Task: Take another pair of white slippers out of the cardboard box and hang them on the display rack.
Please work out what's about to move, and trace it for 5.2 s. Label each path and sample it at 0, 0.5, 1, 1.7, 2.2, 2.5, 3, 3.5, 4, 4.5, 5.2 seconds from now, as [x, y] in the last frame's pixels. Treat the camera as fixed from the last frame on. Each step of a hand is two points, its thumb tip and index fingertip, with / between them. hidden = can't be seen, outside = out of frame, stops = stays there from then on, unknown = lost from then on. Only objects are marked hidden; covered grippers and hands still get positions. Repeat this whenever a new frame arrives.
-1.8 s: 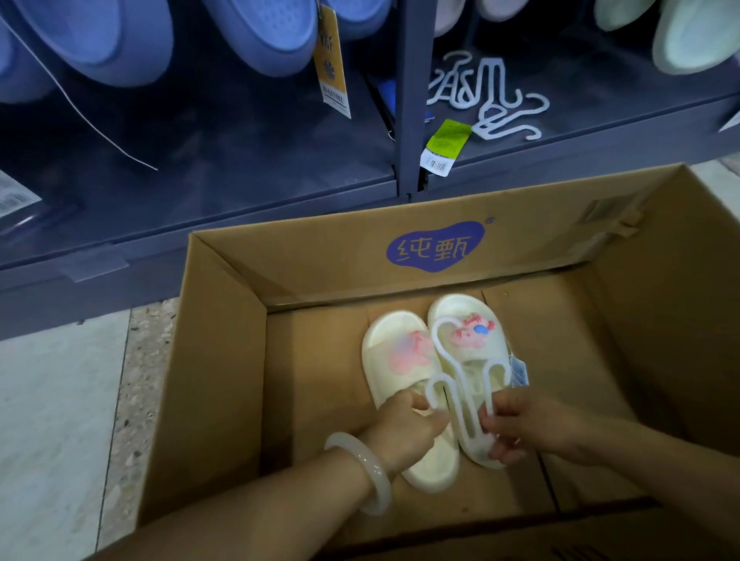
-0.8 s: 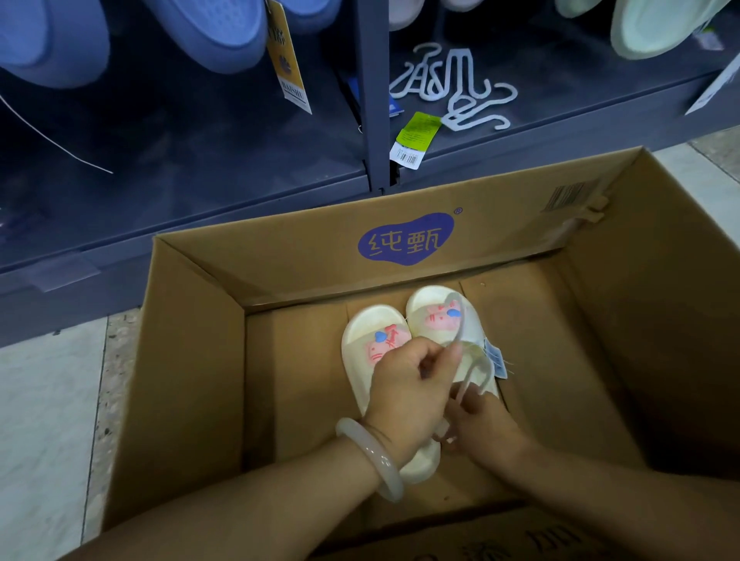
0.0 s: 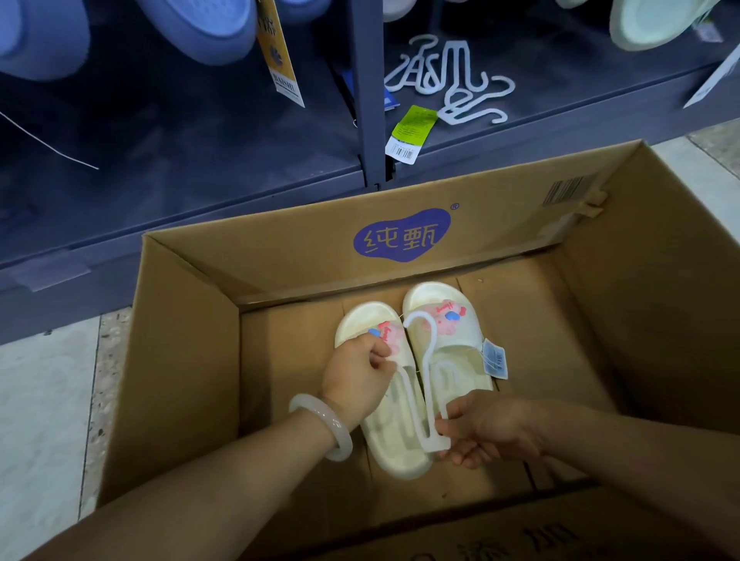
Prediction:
pair of white slippers with pink decorations: [414, 375] [414, 375] [414, 375] [421, 371] [423, 369] [426, 364] [406, 331] [370, 321] [342, 285] [290, 283] hidden
white plastic slipper hanger: [427, 387] [437, 410] [436, 400] [410, 330] [412, 334] [418, 330] [408, 309] [371, 299] [345, 261] [300, 232] hidden
left hand: [388, 354]/[391, 350] [411, 395]/[419, 395] [394, 377]/[401, 372] [381, 345]/[366, 319] [389, 279]/[388, 294] [397, 274]/[402, 291] [396, 245]/[396, 266] [357, 226]/[365, 240] [318, 173]/[336, 194] [268, 113]/[293, 135] unknown
right hand: [431, 429]/[432, 439] [458, 425]/[467, 432] [459, 413]/[463, 420] [427, 371]/[426, 361] [431, 370]/[432, 361] [436, 372]/[437, 363] [438, 356]/[459, 363] [402, 328]/[382, 273] [341, 181]/[344, 145] [265, 123]/[302, 138] unknown

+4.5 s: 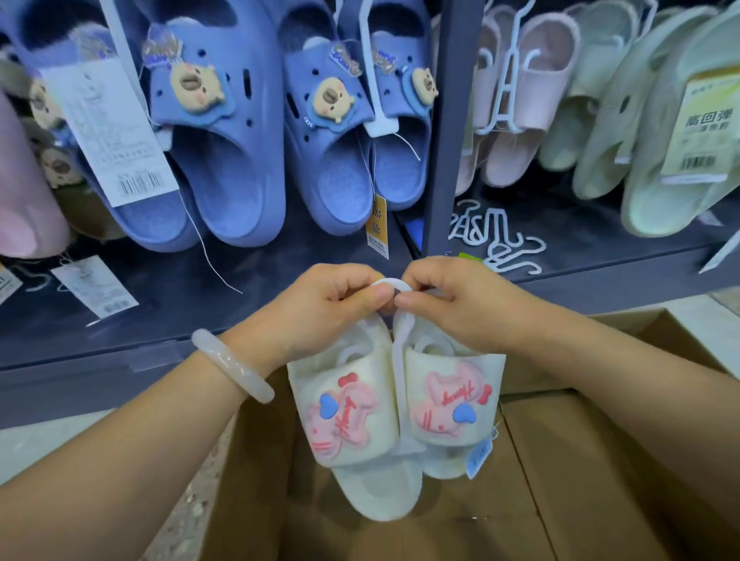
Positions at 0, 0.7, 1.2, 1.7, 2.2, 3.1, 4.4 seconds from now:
pair of white slippers with pink decorations: [399, 411] outside outside outside hidden outside hidden
left hand: [391, 288]/[405, 302] outside unknown
right hand: [388, 293]/[406, 300] outside unknown

